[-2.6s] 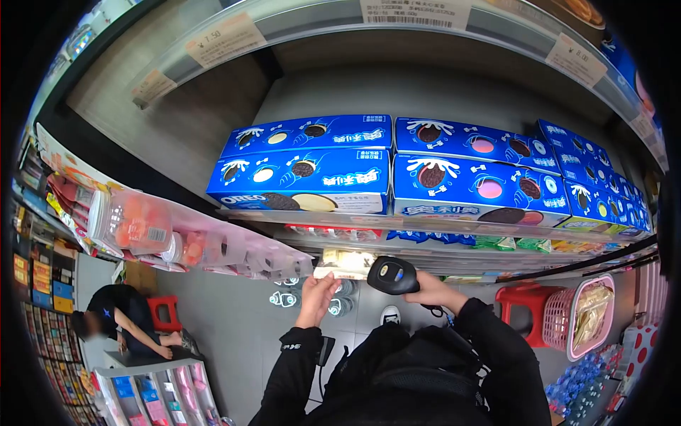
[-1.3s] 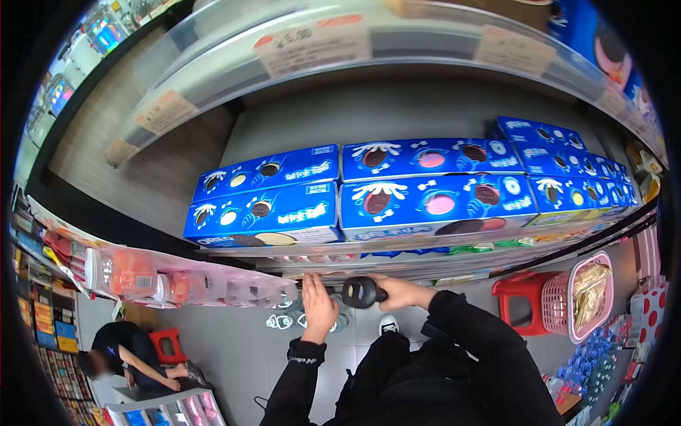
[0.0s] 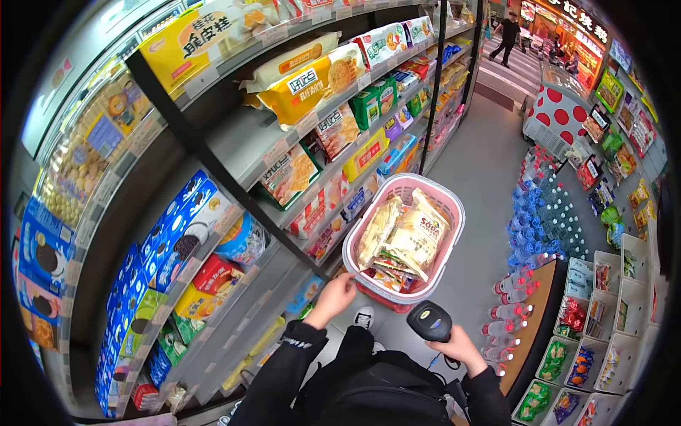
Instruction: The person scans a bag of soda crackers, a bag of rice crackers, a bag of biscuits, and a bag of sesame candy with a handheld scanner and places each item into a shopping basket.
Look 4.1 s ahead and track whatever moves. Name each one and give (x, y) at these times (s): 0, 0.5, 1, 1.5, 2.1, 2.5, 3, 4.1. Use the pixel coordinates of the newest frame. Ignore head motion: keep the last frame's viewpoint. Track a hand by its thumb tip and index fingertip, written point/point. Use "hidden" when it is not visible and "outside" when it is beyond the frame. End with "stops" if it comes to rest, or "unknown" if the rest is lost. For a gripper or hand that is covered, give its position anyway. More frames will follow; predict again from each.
black handheld barcode scanner: (429, 321) (453, 289) (447, 280) (435, 289) (441, 317) (396, 322) (283, 373) (212, 381)
cream Soda Emperor cracker bag: (378, 231) (383, 220) (379, 208) (374, 224) (365, 275) (324, 322) (241, 364) (190, 382)
left hand: (355, 287)/(354, 277) (381, 253)/(365, 224) (373, 234)/(363, 210) (368, 256)/(358, 230) (362, 314)/(345, 280) (327, 361)/(307, 323) (253, 398)/(234, 372) (193, 390)/(182, 376)
right hand: (428, 346)/(430, 333) (447, 310)/(450, 303) (442, 300)/(445, 293) (437, 313)/(437, 299) (437, 345)/(439, 334) (390, 354)/(383, 337) (294, 391)/(269, 360) (222, 397)/(218, 386)

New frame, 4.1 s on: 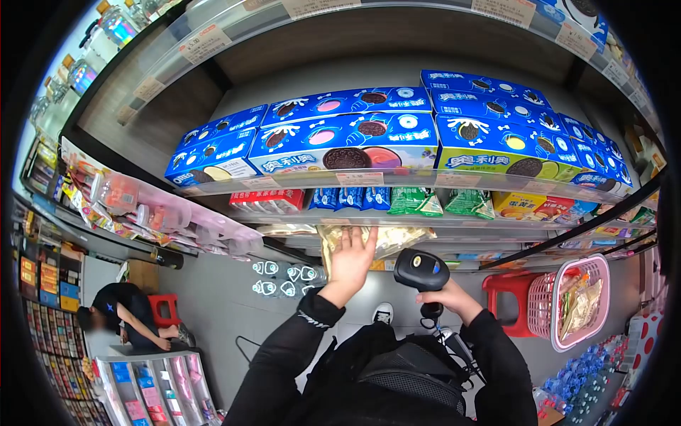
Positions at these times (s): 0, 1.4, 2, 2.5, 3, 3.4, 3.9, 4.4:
black handheld barcode scanner: (421, 271) (387, 271) (354, 242) (386, 273) (524, 350) (565, 382) (572, 388) (586, 375)
cream Soda Emperor cracker bag: (375, 242) (362, 242) hidden hidden (348, 228) stops
left hand: (362, 251)/(373, 227) (350, 255)/(354, 231) (332, 236)/(332, 226) (339, 248)/(337, 226) (426, 322)/(430, 313) (522, 346)/(526, 338) (571, 320)/(571, 317) (591, 303)/(586, 292)
right hand: (420, 298)/(417, 279) (396, 290)/(383, 268) (366, 254)/(368, 242) (402, 288)/(397, 272) (519, 374)/(524, 354) (555, 397)/(565, 384) (562, 401)/(568, 393) (580, 383)/(584, 377)

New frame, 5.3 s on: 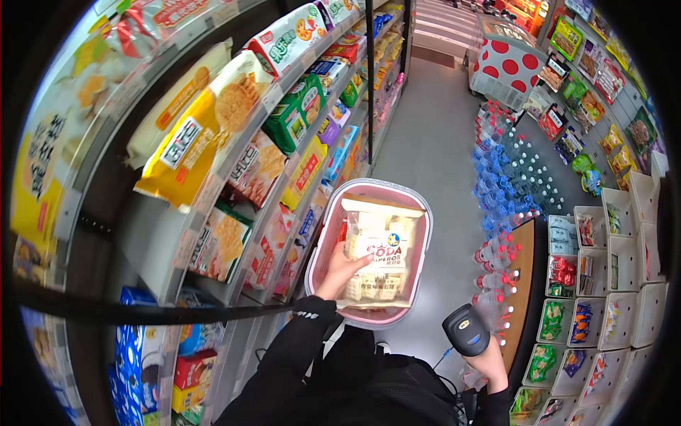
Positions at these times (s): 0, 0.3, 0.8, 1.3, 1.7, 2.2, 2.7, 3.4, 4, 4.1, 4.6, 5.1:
black handheld barcode scanner: (466, 329) (470, 368) outside outside outside outside outside outside (237, 418) (239, 417) (240, 414) (228, 419)
cream Soda Emperor cracker bag: (378, 253) (393, 314) (331, 385) outside outside outside outside outside (246, 404) (250, 404) (236, 418) (231, 418)
left hand: (373, 257)/(361, 243) (362, 334)/(371, 291) (293, 398)/(315, 374) outside outside outside outside outside (216, 416)/(216, 409) (220, 413)/(219, 407) outside outside
right hand: (462, 351)/(466, 335) (458, 388)/(459, 345) outside outside outside outside outside outside outside/(240, 419) (253, 424)/(244, 416) (251, 419)/(245, 414) (238, 422)/(227, 416)

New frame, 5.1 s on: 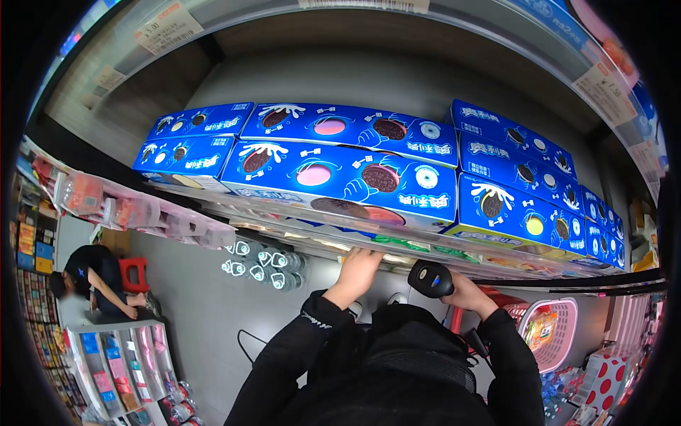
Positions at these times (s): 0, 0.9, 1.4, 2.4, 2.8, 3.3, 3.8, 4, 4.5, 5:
black handheld barcode scanner: (431, 279) (452, 363) (480, 415) outside (536, 417) (533, 418) (535, 419) (531, 425) outside (528, 423)
cream Soda Emperor cracker bag: (389, 260) (402, 248) stops
orange and green rice cracker bag: (543, 325) (543, 325) (543, 325) (543, 325) (541, 335) (535, 334) (545, 335) (558, 341) (577, 363) (551, 374)
left hand: (372, 266)/(383, 249) (357, 324)/(365, 313) (410, 365)/(416, 355) (534, 358)/(536, 354) (539, 335)/(544, 322) (541, 333)/(540, 316) (547, 332)/(547, 322) (562, 342)/(561, 337) (580, 374)/(577, 386) (552, 386)/(556, 390)
right hand: (443, 298)/(437, 278) (444, 386)/(453, 370) outside/(478, 417) outside (527, 423)/(533, 419) (526, 423)/(530, 420) (527, 425)/(532, 421) outside outside outside/(527, 420)

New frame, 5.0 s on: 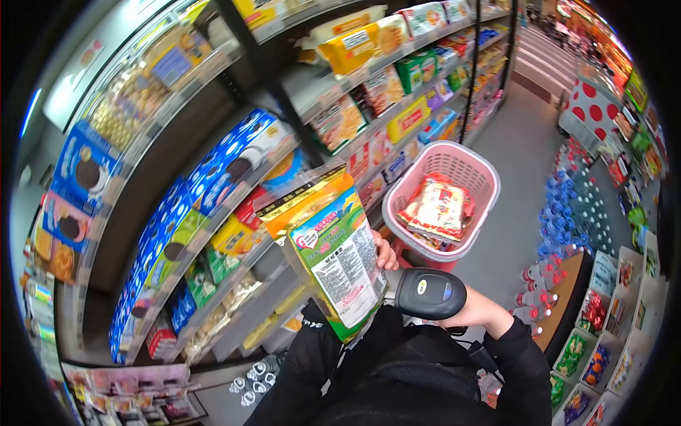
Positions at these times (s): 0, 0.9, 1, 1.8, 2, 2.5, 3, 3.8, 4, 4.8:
black handheld barcode scanner: (430, 294) (324, 349) (309, 358) (295, 340) (304, 301) (297, 246) (284, 250) (294, 263) (303, 288) (483, 318)
orange and green rice cracker bag: (328, 250) (237, 323) (225, 331) (291, 314) (290, 297) (280, 263) (274, 274) (272, 260) stops
left hand: (343, 255)/(379, 243) (233, 319)/(262, 308) (222, 327)/(248, 316) (272, 328)/(283, 322) (274, 308)/(283, 303) (266, 263)/(270, 259) (272, 285)/(260, 280) (273, 317)/(274, 307) (268, 340)/(271, 331) (379, 313)/(383, 305)
right hand: (436, 326)/(422, 293) (333, 376)/(319, 346) (319, 383)/(305, 354) (304, 362)/(297, 340) (314, 323)/(308, 306) (309, 261)/(305, 254) (293, 257)/(294, 257) (309, 273)/(299, 264) (320, 304)/(313, 292) (478, 341)/(481, 330)

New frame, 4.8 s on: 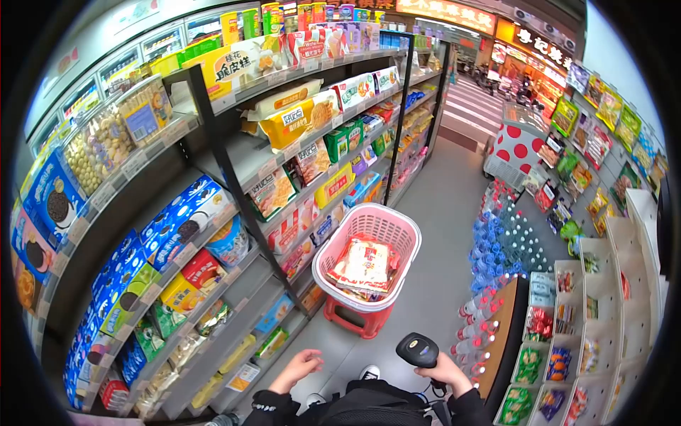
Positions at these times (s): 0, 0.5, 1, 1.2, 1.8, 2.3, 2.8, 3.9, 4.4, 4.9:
black handheld barcode scanner: (417, 350) (452, 330) (441, 305) (434, 297) (431, 283) (427, 254) (419, 304) (415, 346) (413, 339) (337, 329)
red bag of round rice crackers: (362, 264) (362, 264) (366, 265) (366, 269) (365, 261) (380, 244) (359, 283) (320, 323) (342, 323) (301, 342)
left hand: (319, 360)/(322, 354) (370, 301)/(372, 298) (346, 257)/(346, 259) (353, 260)/(344, 262) (367, 245)/(365, 245) (362, 228)/(365, 223) (343, 268)/(359, 268) (341, 294)/(374, 287) (313, 297)/(333, 294) (271, 345)/(276, 336)
right hand: (416, 370)/(417, 361) (450, 349)/(452, 338) (437, 320)/(439, 311) (431, 310)/(433, 302) (425, 296)/(428, 290) (422, 267)/(420, 242) (422, 325)/(408, 289) (427, 363)/(414, 344) (414, 364)/(392, 335) (347, 351)/(331, 330)

